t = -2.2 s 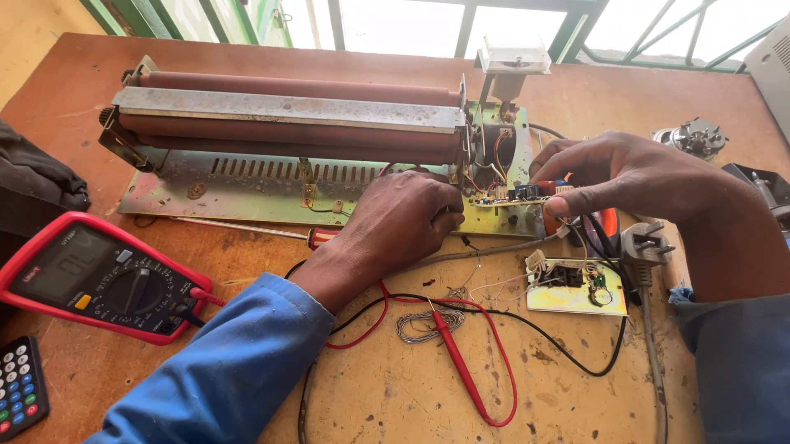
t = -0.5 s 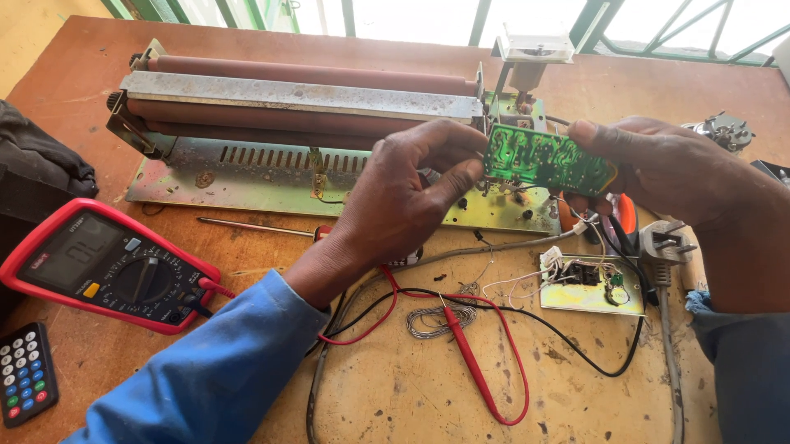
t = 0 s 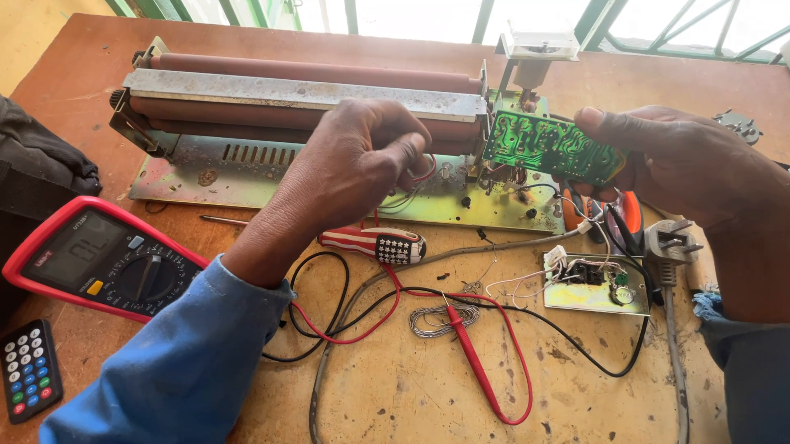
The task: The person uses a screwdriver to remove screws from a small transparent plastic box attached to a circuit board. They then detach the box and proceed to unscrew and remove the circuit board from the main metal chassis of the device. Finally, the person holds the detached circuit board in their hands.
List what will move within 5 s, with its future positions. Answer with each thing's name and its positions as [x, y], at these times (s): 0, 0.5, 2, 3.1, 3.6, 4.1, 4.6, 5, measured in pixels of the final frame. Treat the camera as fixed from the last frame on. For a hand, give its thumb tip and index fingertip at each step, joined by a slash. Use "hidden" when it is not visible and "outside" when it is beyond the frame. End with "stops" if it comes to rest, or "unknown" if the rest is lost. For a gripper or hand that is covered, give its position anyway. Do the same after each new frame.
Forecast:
green circuit board with blue relay: [553, 148] [519, 185] [488, 215] [473, 228] [464, 226] [467, 224] stops
thin looped red wire: [420, 173] [404, 165] [380, 180] stops
left hand: [424, 146]/[429, 164] [383, 244]/[406, 227] [471, 212]/[462, 177] [461, 199]/[476, 184] [443, 196]/[460, 212] [451, 189]/[475, 204] [453, 186]/[469, 209] [446, 184]/[465, 199]
right hand: [605, 144]/[600, 147] [554, 180]/[546, 203] [519, 266]/[512, 224] [484, 195]/[489, 215] [471, 196]/[485, 223] [472, 195]/[509, 223] stops

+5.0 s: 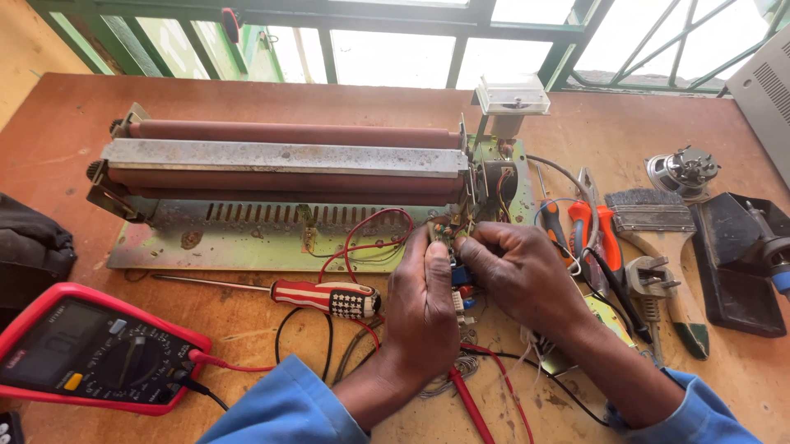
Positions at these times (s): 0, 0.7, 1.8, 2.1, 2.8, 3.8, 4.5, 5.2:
green circuit board with blue relay: [454, 271] [451, 260] [432, 258] [443, 266] [441, 357] [387, 431] outside outside
coil of solder wire: [449, 374] [449, 374] [449, 374] [449, 374] [449, 374] hidden hidden [668, 246]
small white wire connector: [463, 233] [464, 230] [477, 214] [487, 215] [496, 247] stops
left hand: [433, 242]/[452, 251] [441, 223]/[470, 209] [411, 226]/[422, 234] [415, 230]/[448, 202] [403, 370]/[416, 239] outside/[325, 406] outside outside/[389, 443]
right hand: [459, 241]/[497, 269] [470, 235]/[487, 269] [489, 213]/[491, 256] [497, 198]/[507, 249] [524, 381]/[492, 306] [509, 331]/[505, 317] [451, 371]/[451, 341] [702, 256]/[664, 249]

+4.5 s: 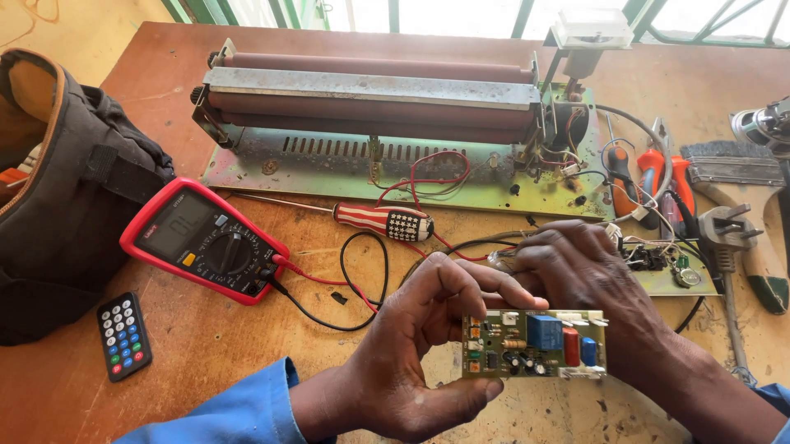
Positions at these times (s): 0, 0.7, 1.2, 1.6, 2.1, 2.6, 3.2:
green circuit board with blue relay: [533, 344] [532, 335] [528, 329] [524, 323] [501, 288] [517, 197] [494, 185]
coil of solder wire: hidden [759, 183] [696, 301] [678, 311] [588, 281] [556, 282] [556, 282]
wooden-handled paintbrush: [741, 195] [741, 195] [741, 195] [741, 195] [741, 195] [741, 195] outside
left hand: [495, 378]/[472, 324] [502, 370]/[469, 319] [496, 367]/[470, 317] [486, 358]/[461, 305] [481, 315]/[444, 278] [490, 239]/[459, 189] [474, 208]/[486, 157]
right hand: [512, 297]/[513, 270] outside/[752, 189] [622, 318]/[623, 298] [608, 301]/[595, 327] [552, 308]/[559, 247] [758, 266]/[744, 221] outside

